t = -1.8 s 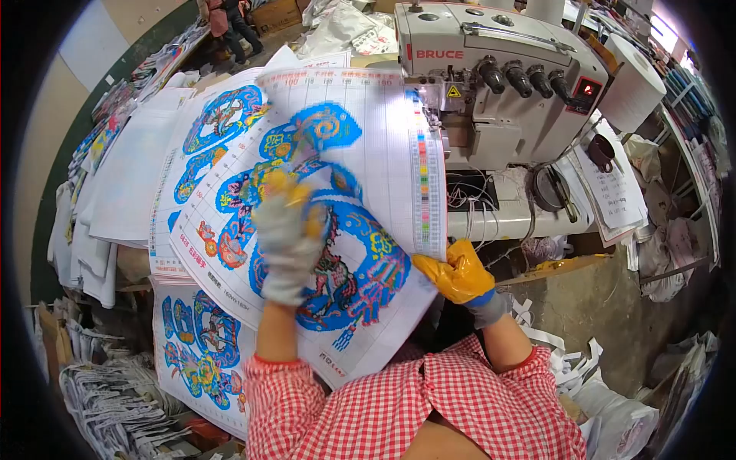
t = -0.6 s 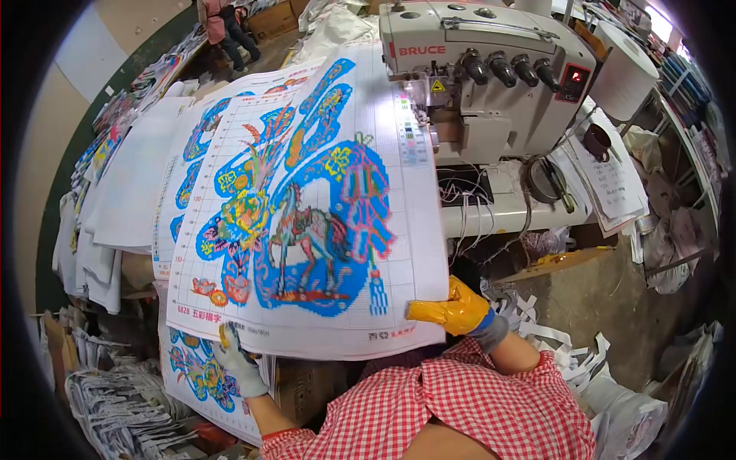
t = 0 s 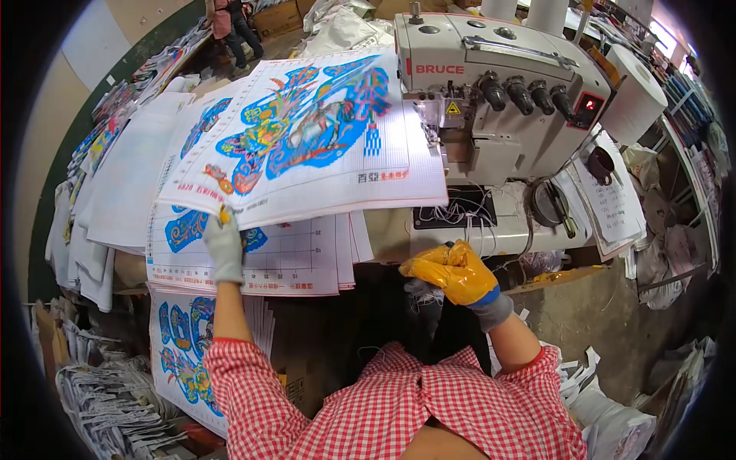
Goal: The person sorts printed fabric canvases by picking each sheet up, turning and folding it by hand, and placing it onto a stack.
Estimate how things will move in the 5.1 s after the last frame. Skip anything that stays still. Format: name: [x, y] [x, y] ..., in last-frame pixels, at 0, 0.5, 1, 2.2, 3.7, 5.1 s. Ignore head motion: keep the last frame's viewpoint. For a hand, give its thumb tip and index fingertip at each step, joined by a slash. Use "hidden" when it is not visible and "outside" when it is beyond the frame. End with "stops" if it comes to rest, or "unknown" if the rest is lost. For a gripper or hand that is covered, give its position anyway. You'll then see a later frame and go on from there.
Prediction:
white canvas printed with blue character, horse and flowers: [299, 132] [305, 80] [285, 90] [177, 149] [168, 365] [193, 354]
left hand: [226, 210]/[225, 220] [274, 169]/[249, 153] [377, 63]/[378, 56] [263, 230]/[254, 207] [231, 383]/[219, 376] [355, 211]/[319, 173]
right hand: [428, 283]/[415, 268] [454, 203]/[450, 196] [436, 202]/[434, 193] [433, 206]/[433, 194] [449, 200]/[444, 186] [428, 196]/[426, 183]

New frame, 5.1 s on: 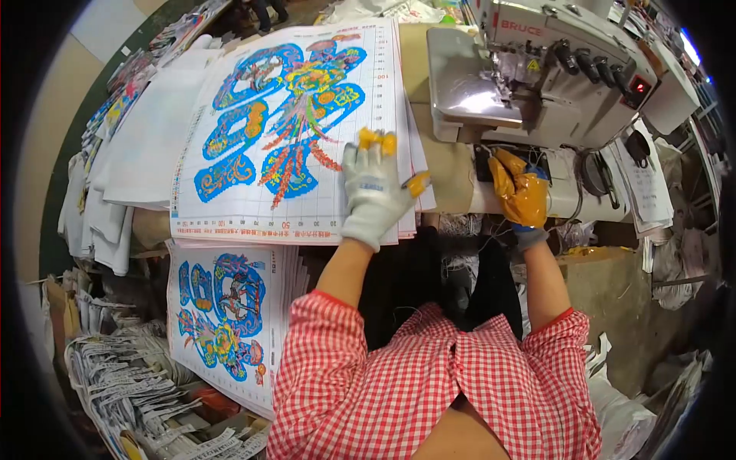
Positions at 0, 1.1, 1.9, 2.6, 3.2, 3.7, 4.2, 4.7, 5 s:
white canvas printed with blue character, horse and flowers: [287, 129] [376, 193] [378, 188] [350, 140] [364, 192] stops
left hand: [424, 176]/[389, 132] [469, 336]/[477, 324] [504, 135]/[507, 118] [546, 310]/[582, 305] [462, 444]/[484, 456] outside outside [432, 448]/[453, 459] [430, 447]/[452, 458]
right hand: [499, 169]/[498, 157] [491, 225]/[506, 175] [485, 269]/[484, 255] [462, 239]/[464, 234] [462, 257]/[458, 250] [464, 267]/[464, 259] [458, 267]/[469, 262] [463, 264]/[466, 260] [462, 266]/[463, 259]

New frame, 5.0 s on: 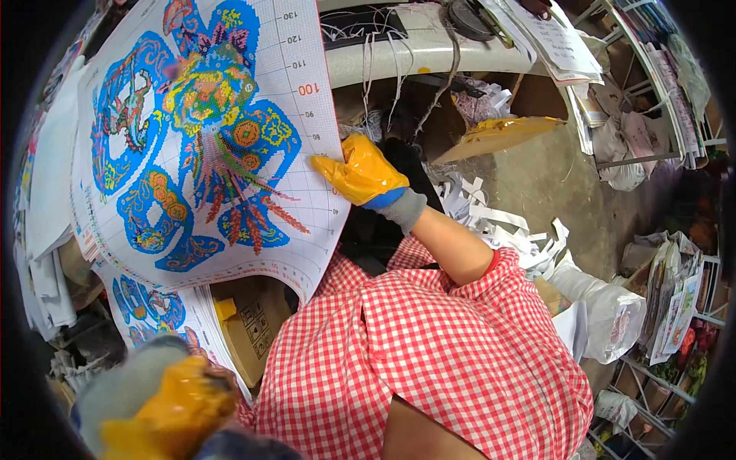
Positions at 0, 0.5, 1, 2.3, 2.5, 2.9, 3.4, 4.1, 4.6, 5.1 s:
white canvas printed with blue character, horse and flowers: [201, 132] [202, 134] [198, 135] [196, 151] [198, 122] [185, 65] [200, 22] [186, 74] [187, 112] [183, 86]
left hand: [271, 412]/[263, 435] [323, 432]/outside [348, 414]/[365, 445] [174, 364]/[162, 357] [176, 340]/[163, 328] [138, 252]/[127, 230] [130, 156]/[127, 132] [330, 178]/[329, 176] outside [258, 5]/outside
right hand: [318, 163]/[323, 157] [315, 170]/[330, 162] [315, 171]/[330, 165] [312, 252]/[286, 186] [316, 183]/[299, 140] [303, 102]/[294, 102] [292, 61]/[285, 67] [267, 145]/[265, 129] [307, 161]/[329, 146] [322, 124]/[305, 116]

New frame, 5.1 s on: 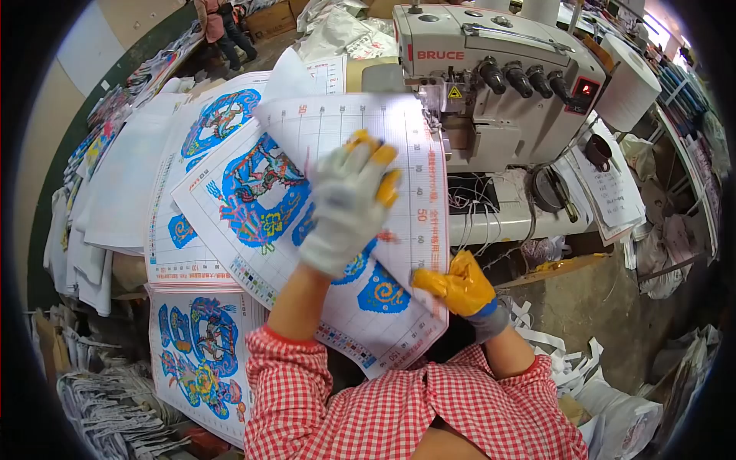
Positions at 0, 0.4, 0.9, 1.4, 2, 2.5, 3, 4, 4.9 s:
white canvas printed with blue character, horse and flowers: [316, 224] [308, 191] [298, 222] [293, 211] [301, 128] [287, 157] [316, 220] [303, 205] [314, 232]
left hand: [394, 176]/[392, 151] [248, 306]/[241, 277] [240, 317]/[234, 301] [242, 336]/[237, 325] [246, 215]/[249, 195] [314, 243]/[316, 230] [428, 210]/[437, 185] [212, 287]/[191, 281] [242, 371]/[224, 362]
right hand: [424, 285]/[413, 279] [390, 301]/[389, 290] [420, 341]/[417, 329] [431, 325]/[424, 316] [430, 236]/[418, 226] [429, 272]/[424, 257] [405, 271]/[402, 253] [401, 277]/[397, 270] [426, 330]/[416, 305]

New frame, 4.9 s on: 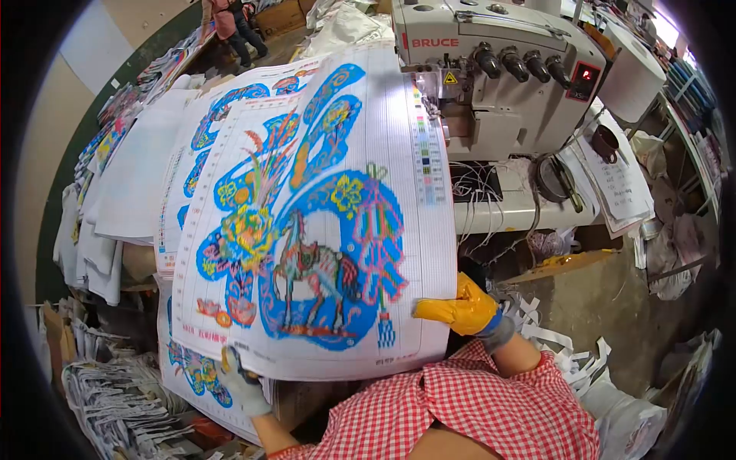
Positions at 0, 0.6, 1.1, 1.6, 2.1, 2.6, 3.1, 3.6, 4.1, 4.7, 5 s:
white canvas printed with blue character, horse and flowers: [316, 219] [305, 138] [304, 96] [292, 88] [287, 131] [281, 133] [196, 284] [203, 338] [223, 366] [218, 340] [218, 339]
left hand: [244, 357]/[226, 348] [226, 225]/[226, 229] [246, 156]/[242, 167] [383, 83]/[387, 62] [311, 221]/[312, 197] [252, 207]/[257, 196] [229, 384]/[229, 377] [261, 385]/[258, 377] [280, 410]/[273, 400] [272, 319]/[260, 309] [273, 341]/[258, 330]
right hand: [422, 316]/[413, 291] [432, 231]/[417, 218] [448, 206]/[446, 199] [437, 200]/[432, 187] [439, 200]/[437, 190] [435, 198]/[435, 188] [442, 222]/[440, 202] [442, 219]/[441, 193] [444, 216]/[442, 202] [469, 196]/[462, 183] [478, 198]/[471, 179]

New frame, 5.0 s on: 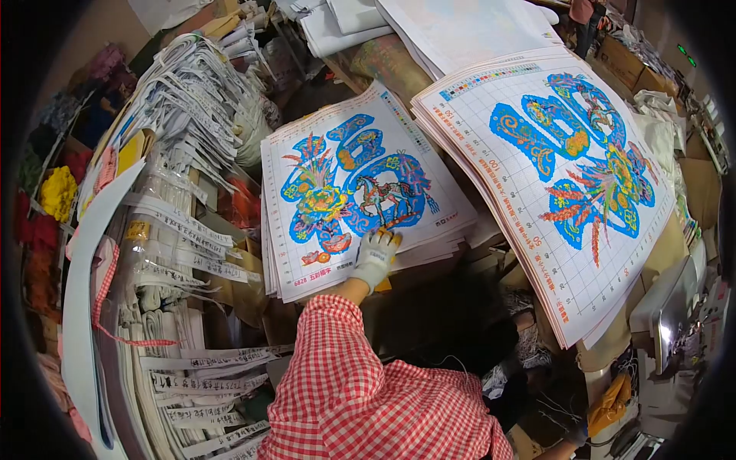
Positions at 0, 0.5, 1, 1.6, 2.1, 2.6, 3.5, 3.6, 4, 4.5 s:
left hand: [391, 255]/[397, 233] [378, 268]/[385, 248] stops
right hand: [616, 392]/[626, 379] [615, 392]/[624, 377] [613, 391]/[627, 379] [605, 381]/[619, 371] [603, 377]/[615, 368] [629, 397]/[628, 385] [627, 399]/[626, 396] [627, 400]/[626, 399] [612, 391]/[617, 390] [611, 390]/[619, 385]

